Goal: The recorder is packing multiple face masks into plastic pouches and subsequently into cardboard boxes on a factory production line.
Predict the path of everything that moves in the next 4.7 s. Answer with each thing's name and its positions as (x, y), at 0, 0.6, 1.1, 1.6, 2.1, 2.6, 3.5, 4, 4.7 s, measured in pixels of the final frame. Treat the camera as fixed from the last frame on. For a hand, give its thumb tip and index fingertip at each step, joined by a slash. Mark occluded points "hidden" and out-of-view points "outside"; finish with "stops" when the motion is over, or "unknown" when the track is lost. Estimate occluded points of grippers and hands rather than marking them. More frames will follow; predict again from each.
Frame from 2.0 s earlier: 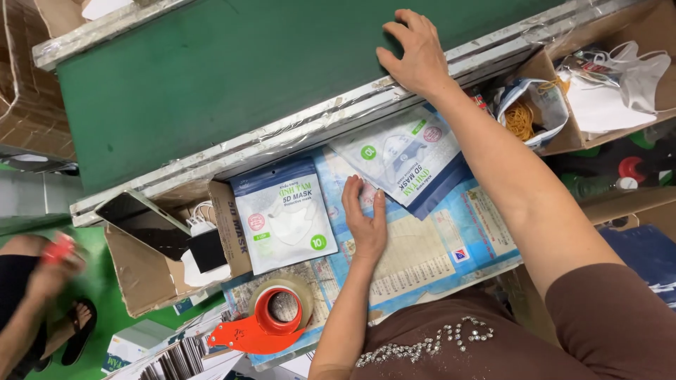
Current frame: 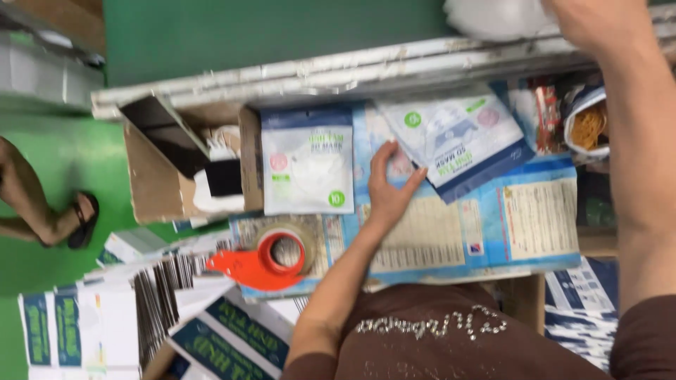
stack of white face masks: hidden (424, 209) (430, 206) (467, 245) (550, 169) (542, 173) (525, 183) hidden hidden
white and blue 5D mask pouch: (456, 137) (456, 137) (456, 137) (456, 137) (437, 122) (433, 123) (459, 147) (466, 205) (482, 251)
left hand: (420, 172)/(393, 146) (420, 215)/(407, 175) (425, 234)/(419, 207) (438, 232)/(447, 218) (465, 164)/(464, 162) (467, 160)/(466, 158) (472, 209)/(469, 198) (506, 256)/(499, 231) (498, 241)/(495, 229)

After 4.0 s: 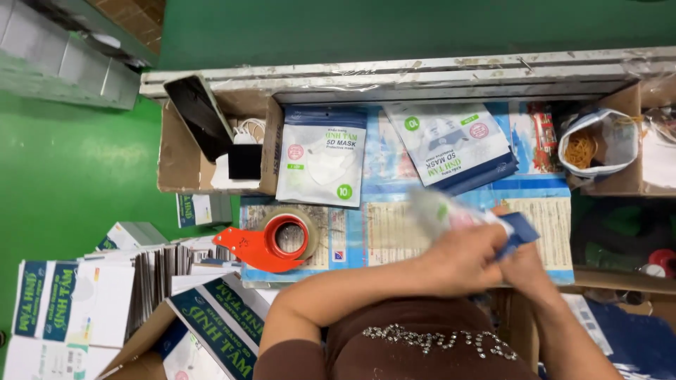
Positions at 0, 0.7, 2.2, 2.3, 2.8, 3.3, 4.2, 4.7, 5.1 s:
white and blue printed mask box: (201, 338) (201, 338) (201, 338) (201, 338) (201, 338) (201, 338) (231, 332) (253, 327) (245, 335)
white and blue 5D mask pouch: (465, 220) (473, 261) (317, 146) (309, 148) (335, 204) stops
left hand: (498, 263)/(495, 239) (492, 243)/(491, 235) (345, 150)/(313, 124) (352, 148)/(323, 123) (533, 133)/(567, 104) (540, 92)/(569, 57) (197, 306)/(185, 304) (270, 334)/(242, 313) (298, 347)/(252, 318)
right hand: (489, 244)/(492, 220) (499, 249)/(499, 240) (372, 161)/(376, 146) (373, 180)/(375, 167) (365, 181)/(364, 172) (364, 178)/(362, 170) (398, 262)/(395, 254) (292, 347)/(268, 337) (268, 227)/(261, 229)

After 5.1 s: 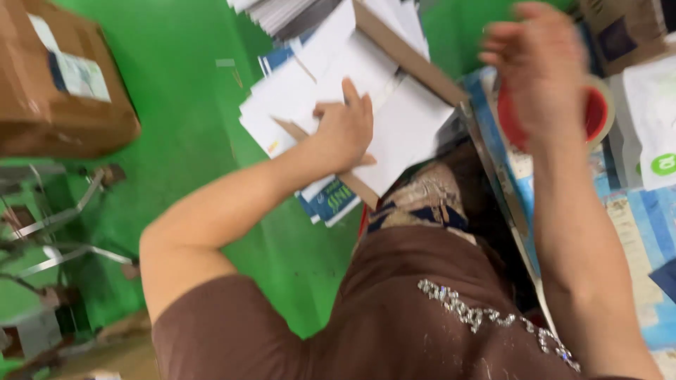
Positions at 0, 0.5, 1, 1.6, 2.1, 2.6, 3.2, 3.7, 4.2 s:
red tape dispenser: (518, 114) (518, 114) (539, 92) (394, 134) (405, 129) (418, 156) (401, 144) (431, 199) (490, 127)
white and blue printed mask box: (370, 111) (347, 122) (365, 110) (366, 164) (350, 139) (350, 139) (355, 133) (343, 139) (274, 132)
left hand: (367, 164)/(359, 96) (330, 84)/(298, 55) (353, 72)/(320, 69) (349, 114)/(343, 97) (340, 81)/(359, 100) (298, 61)/(300, 69) (336, 94)/(327, 99) (315, 111)/(306, 115) (217, 154)/(240, 148)
right hand: (520, 41)/(502, 31) (373, 128)/(369, 99) (500, 135)/(546, 105) (416, 156)/(423, 122) (434, 159)/(438, 123) (433, 176)/(441, 140) (409, 153)/(425, 132) (435, 215)/(449, 182) (465, 174)/(500, 126)

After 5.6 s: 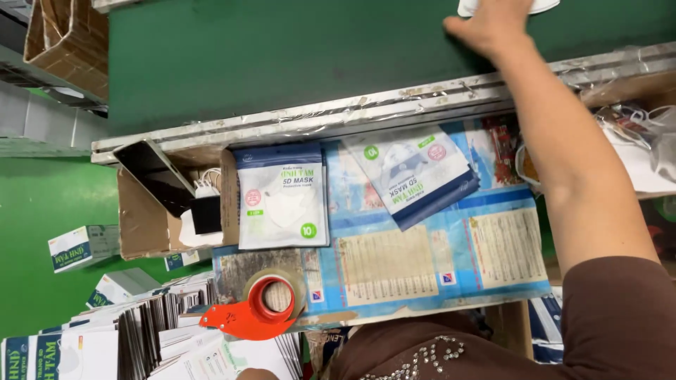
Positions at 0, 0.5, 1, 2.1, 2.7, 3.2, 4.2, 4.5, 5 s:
stack of white face masks: hidden (474, 16) (407, 266) (419, 297) (511, 239) (485, 239) (477, 241) (477, 241) (483, 233)
white and blue 5D mask pouch: (414, 174) (414, 174) (414, 174) (414, 174) (413, 179) (401, 180) (407, 188) (405, 189) (400, 189)

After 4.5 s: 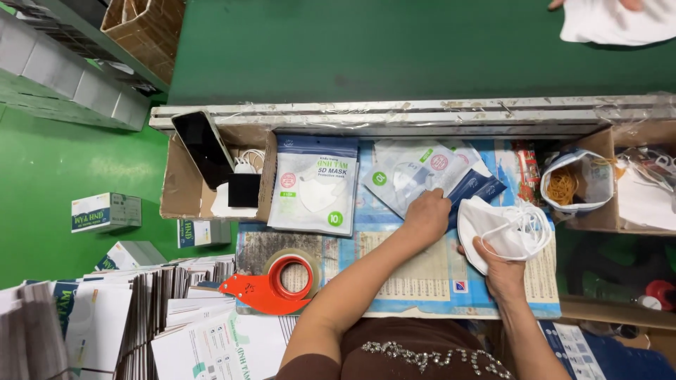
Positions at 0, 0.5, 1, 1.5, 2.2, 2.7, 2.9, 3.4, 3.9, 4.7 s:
stack of white face masks: (501, 232) (508, 225) (521, 221) (522, 257) hidden hidden hidden hidden hidden hidden
white and blue 5D mask pouch: (433, 179) (430, 176) (444, 191) (450, 225) (442, 287) (455, 265) (446, 263) (322, 171) stops
left hand: (443, 211)/(443, 211) (447, 211)/(446, 211) (483, 244)/(482, 231) (518, 274)/(513, 237) (463, 262)/(453, 258) (444, 236)/(444, 228) (425, 245)/(414, 216) (322, 176)/(290, 145) (435, 219)/(410, 183) (442, 215)/(417, 176)
right hand: (476, 241)/(484, 225) (481, 235)/(485, 214) (502, 236)/(488, 224) (492, 270)/(501, 245) (467, 266)/(470, 264) (490, 288)/(489, 283) (497, 265)/(490, 267) (450, 258)/(449, 253) (460, 205)/(464, 195) (463, 94)/(487, 62)

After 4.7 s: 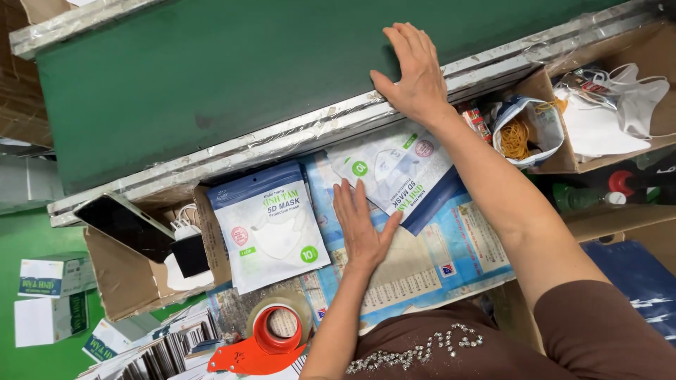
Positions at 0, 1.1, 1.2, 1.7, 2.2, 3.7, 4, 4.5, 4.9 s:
stack of white face masks: hidden hidden (376, 98) (397, 252) (413, 262) (487, 195) (482, 182) (502, 220) hidden
white and blue 5D mask pouch: (399, 174) (399, 174) (399, 174) (399, 174) (399, 174) (387, 161) (399, 178) (429, 208) (439, 239)
left hand: (402, 215)/(361, 182) (370, 208)/(336, 188) (367, 212)/(331, 188) (392, 270)/(381, 242) (411, 279)/(409, 255) (414, 182)/(416, 181) (434, 197)/(429, 193) (450, 245)/(442, 233) (469, 287)/(467, 267)

